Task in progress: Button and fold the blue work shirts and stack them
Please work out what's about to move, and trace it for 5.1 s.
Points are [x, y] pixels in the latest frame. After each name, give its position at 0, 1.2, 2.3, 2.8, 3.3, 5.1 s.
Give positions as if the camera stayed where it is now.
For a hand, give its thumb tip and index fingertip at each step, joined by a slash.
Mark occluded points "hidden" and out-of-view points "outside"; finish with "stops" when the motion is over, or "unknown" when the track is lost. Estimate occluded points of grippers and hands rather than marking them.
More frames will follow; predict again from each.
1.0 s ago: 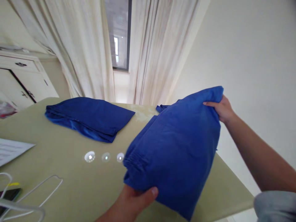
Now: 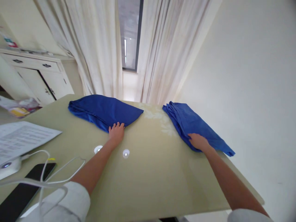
blue work shirt with reflective stripes: [104, 112] [137, 162] [130, 150] [144, 164] [139, 163] [138, 147]
left hand: [124, 128]/[124, 126] [116, 143]/[108, 137] [159, 163]/[163, 148] [120, 135]/[113, 127] [130, 131]/[132, 129] [101, 102]/[102, 106]
right hand: [191, 139]/[189, 135] [186, 147]/[180, 139] [155, 121]/[159, 116] [201, 149]/[199, 137] [175, 149]/[174, 138] [200, 120]/[207, 120]

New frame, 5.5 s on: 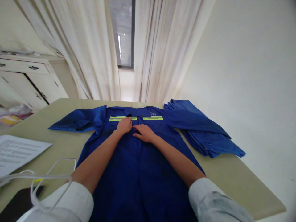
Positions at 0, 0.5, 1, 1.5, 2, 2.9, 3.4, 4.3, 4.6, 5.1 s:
blue work shirt with reflective stripes: [140, 157] [144, 152] [144, 148] [144, 152] [144, 151] [143, 152] [146, 158] [142, 160] stops
left hand: [131, 120]/[132, 119] [130, 117]/[132, 111] [132, 117]/[132, 108] [133, 117]/[133, 110] [133, 118]/[135, 113] [137, 118]/[138, 115] [140, 119]/[138, 114] outside/[154, 201] outside/[152, 189] outside/[150, 187]
right hand: [133, 135]/[132, 128] [137, 122]/[138, 118] [140, 116]/[138, 111] [138, 115]/[137, 112] [138, 114]/[136, 113] [141, 129]/[138, 130] outside outside outside outside

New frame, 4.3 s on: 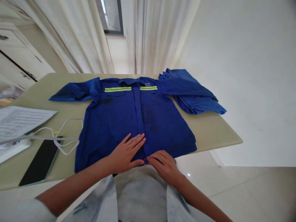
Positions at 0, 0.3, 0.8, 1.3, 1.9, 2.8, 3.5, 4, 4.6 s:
blue work shirt with reflective stripes: [138, 118] [138, 118] [139, 117] [138, 117] [138, 117] [137, 118] [139, 120] [139, 117] [137, 109]
left hand: [144, 162]/[147, 140] [144, 154]/[145, 134] [143, 152]/[144, 133] [142, 151]/[144, 134] [142, 150]/[144, 135] [118, 134]/[117, 121] [125, 109]/[124, 101] [116, 89]/[113, 85] [119, 70]/[114, 66]
right hand: [149, 162]/[147, 159] [150, 165]/[147, 164] [147, 159]/[144, 156] [144, 163]/[144, 158] [144, 163]/[144, 165] [165, 140]/[159, 137] [160, 110]/[160, 102] [145, 87]/[148, 80] [143, 68]/[143, 63]

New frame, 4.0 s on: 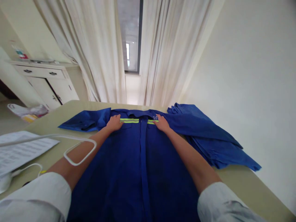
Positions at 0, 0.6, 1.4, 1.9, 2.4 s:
blue work shirt with reflective stripes: [142, 157] [142, 146] [139, 145] stops
left hand: [123, 122]/[121, 116] [130, 104]/[126, 100] [129, 109]/[126, 106] [133, 107]/[131, 106] [140, 115]/[133, 106]
right hand: [154, 121]/[156, 114] [153, 103]/[153, 99] [148, 111]/[152, 107] [146, 113]/[153, 107] [143, 112]/[151, 107]

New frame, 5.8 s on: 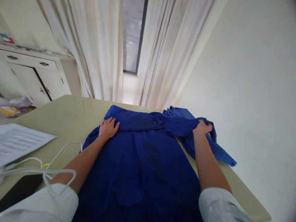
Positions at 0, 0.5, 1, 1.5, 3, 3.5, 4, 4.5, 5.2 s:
blue work shirt with reflective stripes: [141, 157] [133, 157] [135, 161] [137, 153] [136, 157] [134, 155] [136, 151] [139, 157] [140, 152]
left hand: [119, 123]/[115, 119] [113, 112]/[115, 116] [112, 125]/[108, 119] [122, 145]/[121, 135] [137, 213]/[140, 207] [132, 134]/[131, 136] [141, 127]/[140, 124] [91, 98]/[89, 96] [141, 199]/[145, 176]
right hand: [200, 115]/[204, 114] [133, 133]/[133, 122] [163, 134]/[167, 127] [158, 147]/[159, 139] [148, 216]/[145, 199] [135, 124]/[136, 122] [163, 104]/[160, 102] [201, 126]/[199, 123] [154, 167]/[153, 166]

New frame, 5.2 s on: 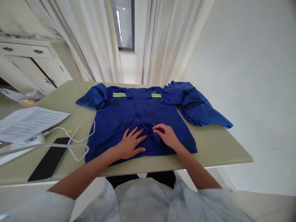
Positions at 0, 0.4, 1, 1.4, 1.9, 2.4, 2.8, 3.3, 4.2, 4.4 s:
left hand: [145, 151]/[148, 137] [144, 129]/[144, 132] [142, 130]/[143, 129] [144, 132]/[144, 131] [144, 132]/[145, 131] [144, 132]/[146, 133] [144, 134]/[147, 132] [145, 136]/[147, 134] [149, 145]/[151, 145] [143, 161]/[149, 160]
right hand: [154, 130]/[153, 129] [148, 130]/[146, 123] [148, 129]/[145, 129] [146, 131]/[145, 131] [147, 132]/[145, 132] [147, 133]/[145, 135] [147, 136]/[145, 134] [148, 131]/[149, 132] [147, 139]/[153, 141] [144, 153]/[148, 155]

